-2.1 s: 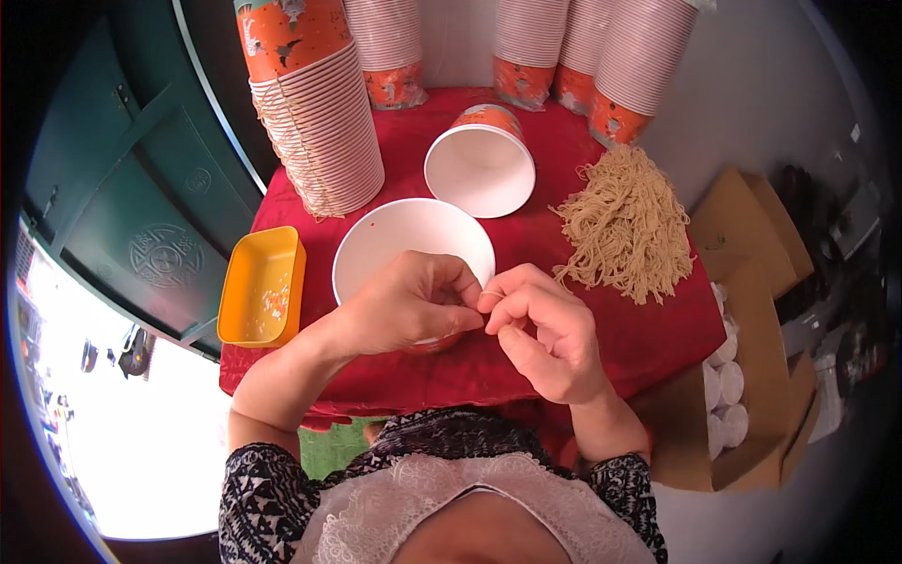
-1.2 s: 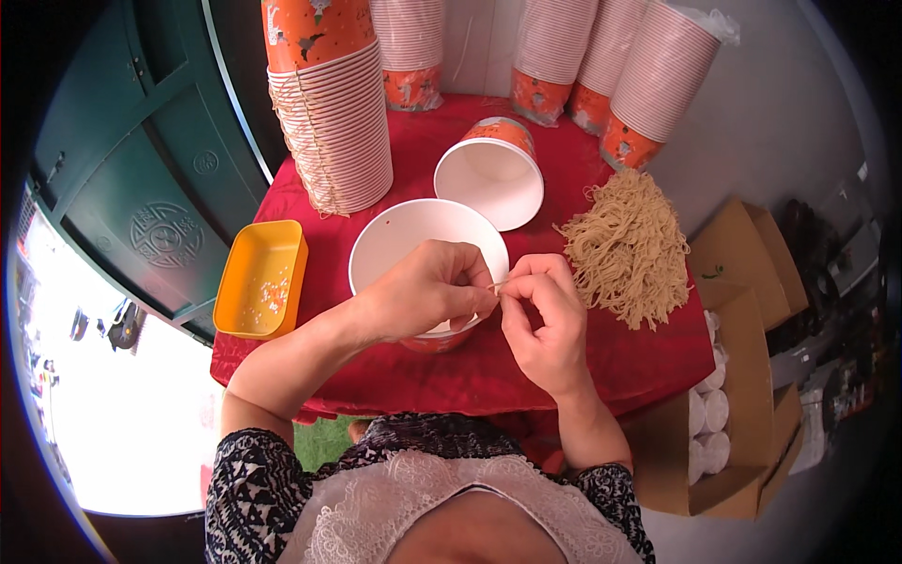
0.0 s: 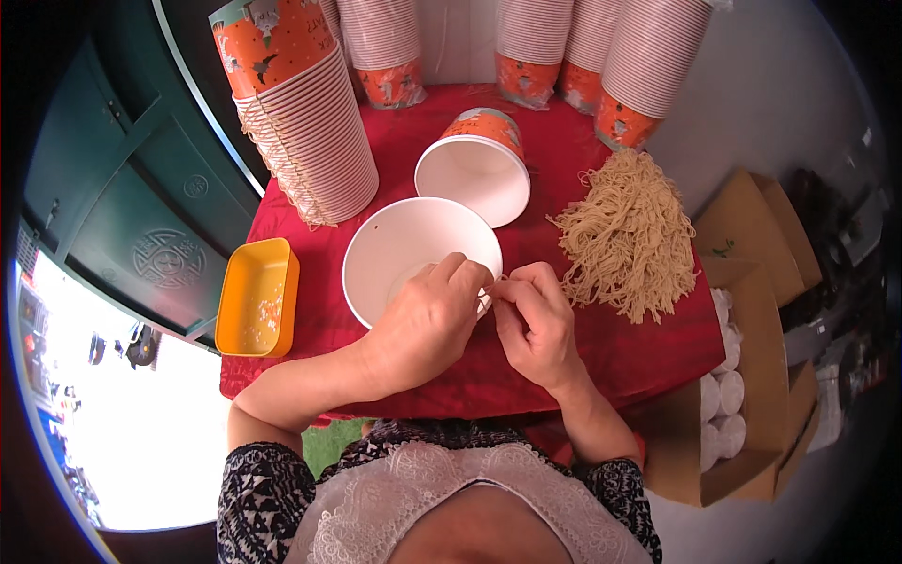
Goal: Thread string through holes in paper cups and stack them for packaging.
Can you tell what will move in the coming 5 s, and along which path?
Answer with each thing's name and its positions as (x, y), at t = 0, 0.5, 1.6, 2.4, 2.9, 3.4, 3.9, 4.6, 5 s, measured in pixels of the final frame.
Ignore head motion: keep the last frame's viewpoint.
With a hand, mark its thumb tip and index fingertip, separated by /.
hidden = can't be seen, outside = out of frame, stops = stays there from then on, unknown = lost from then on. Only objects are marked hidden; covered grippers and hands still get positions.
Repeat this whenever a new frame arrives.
piece of tan string: (488, 290) (490, 283) (487, 285) (495, 297) (492, 298) (488, 299) (486, 305) (479, 308) (477, 312)
left hand: (474, 301)/(479, 293) (470, 306)/(468, 300) (460, 284)/(455, 283) (473, 289)/(466, 284) (469, 323)/(474, 311) (474, 313)/(482, 303) (472, 307)/(474, 299) (448, 305)/(471, 293) (471, 326)/(476, 307)
right hand: (497, 301)/(497, 289) (500, 296)/(490, 272) (497, 319)/(499, 317) (498, 314)/(508, 306) (494, 302)/(501, 297) (488, 302)/(496, 297) (488, 311)/(494, 302) (488, 314)/(481, 316) (487, 313)/(480, 318)

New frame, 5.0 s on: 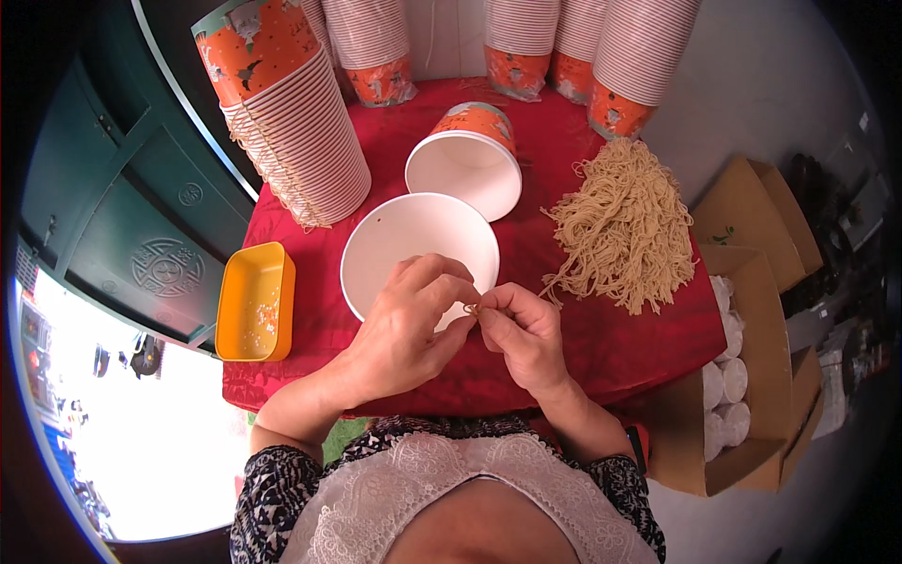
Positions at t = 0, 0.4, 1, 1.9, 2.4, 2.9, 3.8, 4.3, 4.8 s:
orange Halloween paper cup: (419, 248) (420, 248) (423, 251) (465, 317) (429, 264) (411, 261) (402, 267) (389, 254) (415, 262)
piece of tan string: (471, 309) (490, 314) (497, 314) (561, 268) (531, 244) (492, 270) (478, 271) (490, 294) (516, 277)
left hand: (465, 323)/(469, 304) (458, 315)/(460, 309) (453, 311)/(454, 313) (367, 265)/(415, 253) (378, 325)/(383, 317) (440, 328)/(440, 319) (479, 355)/(481, 340) (471, 300)/(471, 284) (409, 336)/(418, 330)
right hand: (481, 310)/(475, 314) (492, 315)/(497, 305) (528, 315)/(527, 316) (582, 259)/(576, 258) (607, 282)/(589, 276) (648, 335)/(585, 290) (543, 319)/(545, 286) (503, 300)/(506, 299) (584, 248)/(592, 244)

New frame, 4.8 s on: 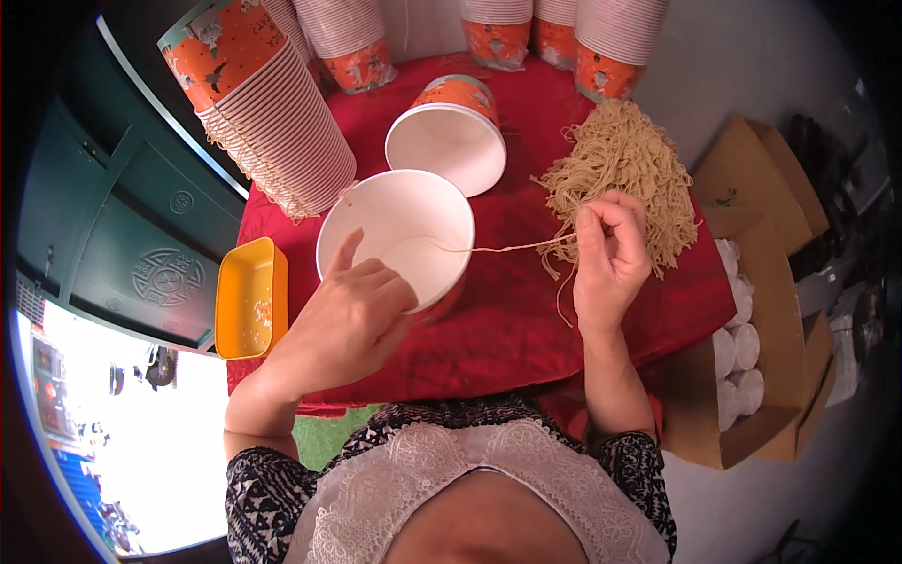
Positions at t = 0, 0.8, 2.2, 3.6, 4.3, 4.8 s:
piece of tan string: (505, 250) (479, 258) (460, 254) (446, 234) (446, 250) (443, 256)
left hand: (398, 319)/(405, 312) (410, 294)/(419, 293) (423, 314)/(410, 314) (447, 297)/(442, 299) (444, 300)/(437, 297) (443, 298)/(430, 295)
right hand: (574, 213)/(582, 209) (474, 322)/(486, 330) (464, 315)/(468, 309) (478, 278)/(467, 272) (462, 288)/(467, 283) (455, 308)/(463, 305)

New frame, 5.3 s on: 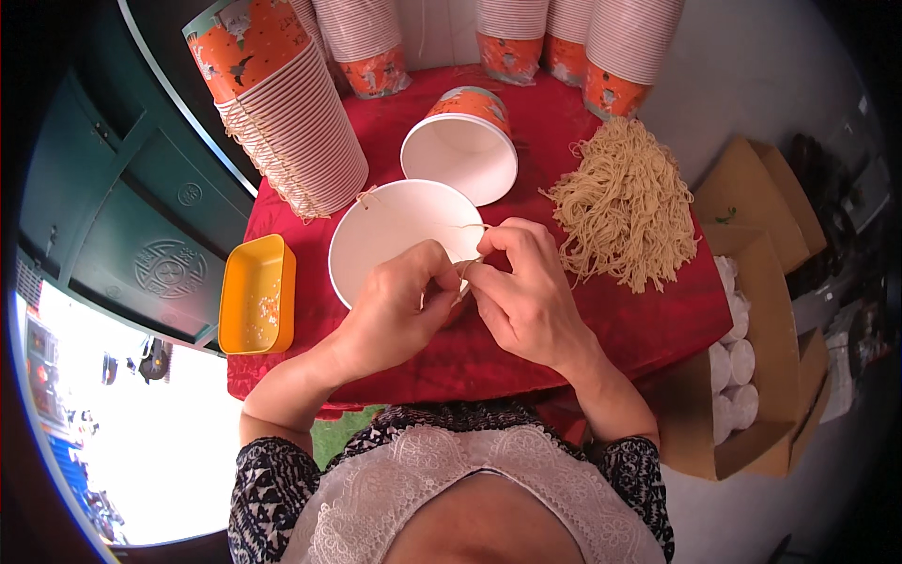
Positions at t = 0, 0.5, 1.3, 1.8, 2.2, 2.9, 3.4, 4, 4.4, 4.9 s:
orange Halloween paper cup: (404, 240) (400, 238) (398, 240) (400, 240) (404, 238) (409, 237) (421, 236) (428, 243) stops
piece of tan string: (465, 231) (452, 244) (450, 250) (457, 258) (457, 271) (463, 262) (465, 287) (465, 261) (457, 253) (453, 250)
left hand: (453, 296)/(447, 289) (440, 283)/(439, 268) (454, 288)/(444, 277) (443, 286)/(437, 282) (434, 274)/(427, 278) (437, 291)/(432, 284) (453, 296)/(453, 290) (453, 318)/(457, 308) (463, 321)/(466, 314) (458, 306)/(467, 300)
right hand: (480, 288)/(472, 270) (477, 285)/(460, 256) (462, 278)/(464, 273) (470, 287)/(476, 283) (479, 309)/(482, 309) (483, 295)/(490, 293) (475, 304)/(481, 297) (490, 298)/(498, 294) (482, 301)/(490, 294) (479, 311)/(481, 304)

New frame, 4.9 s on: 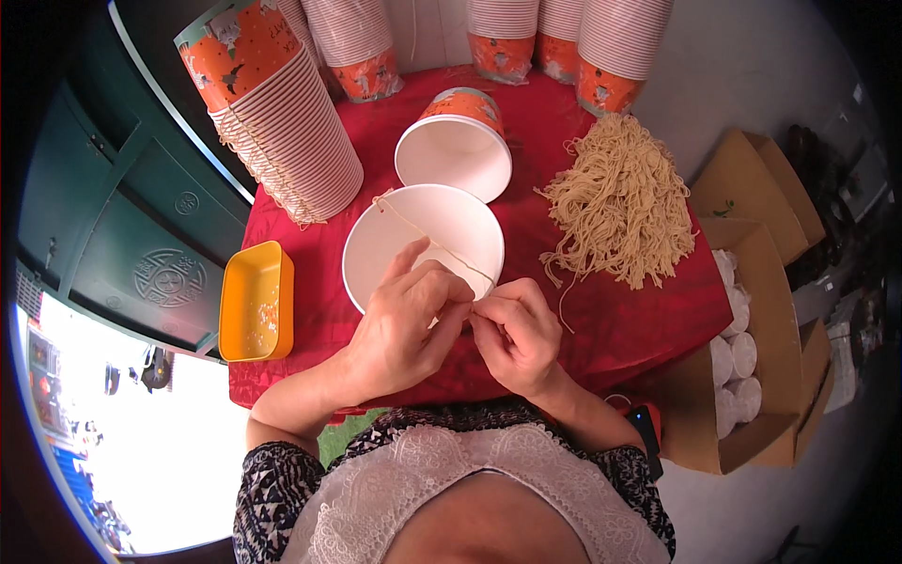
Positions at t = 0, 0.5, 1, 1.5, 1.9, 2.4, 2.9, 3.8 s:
orange Halloween paper cup: (423, 247) (422, 247) (423, 249) (425, 251) (429, 255) (435, 252) (416, 196) (147, 54)
piece of tan string: (448, 252) (449, 252) (453, 253) (471, 236) (482, 243) (471, 234) (335, 161) (188, 96)
left hand: (455, 308)/(462, 302) (454, 317)/(466, 304) (462, 318)/(463, 314) (450, 321)/(453, 324) (442, 324)/(446, 336) (432, 324)/(413, 285) (361, 302)/(354, 285) (93, 77)/(95, 78)
right hand: (475, 312)/(477, 305) (480, 310)/(480, 311) (484, 309)/(488, 303) (484, 303)/(507, 303) (492, 298)/(510, 302) (485, 309)/(483, 286) (496, 283)/(504, 276) (565, 268)/(558, 259)

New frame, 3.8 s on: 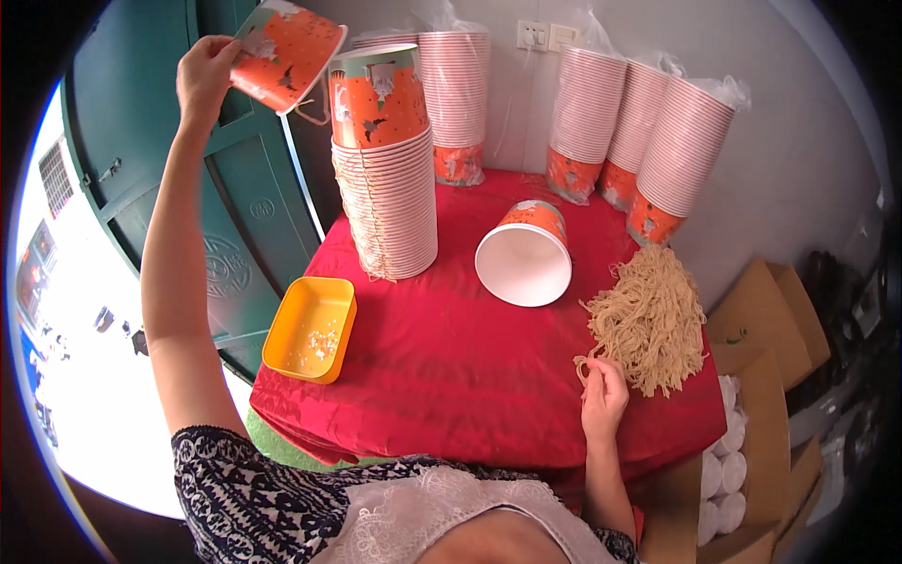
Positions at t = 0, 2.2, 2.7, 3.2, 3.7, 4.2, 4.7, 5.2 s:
orange Halloween paper cup: (286, 54) (379, 92) stops
piece of tan string: (313, 116) (358, 160) hidden hidden hidden hidden hidden hidden
orange Halloween paper cup: (523, 264) (523, 264) (523, 264) (528, 266) (536, 282) (524, 325) (485, 314) (489, 326)
orange Halloween paper cup: (533, 217) (533, 217) (533, 217) (536, 216) (536, 215) (549, 249) stops
left hand: (236, 40)/(235, 42) (366, 55)/(361, 54) (474, 250)/(461, 236) (481, 255)/(473, 257) (481, 283)/(484, 249) (494, 387)/(472, 267) (478, 364)/(441, 318) (423, 361)/(434, 301)
right hand: (593, 370)/(588, 362) (589, 377)/(582, 372) (570, 296)/(582, 286) (567, 277)/(577, 278) (580, 294)/(578, 277) (581, 323)/(566, 332) (596, 389)/(595, 383) (588, 393)/(591, 389)

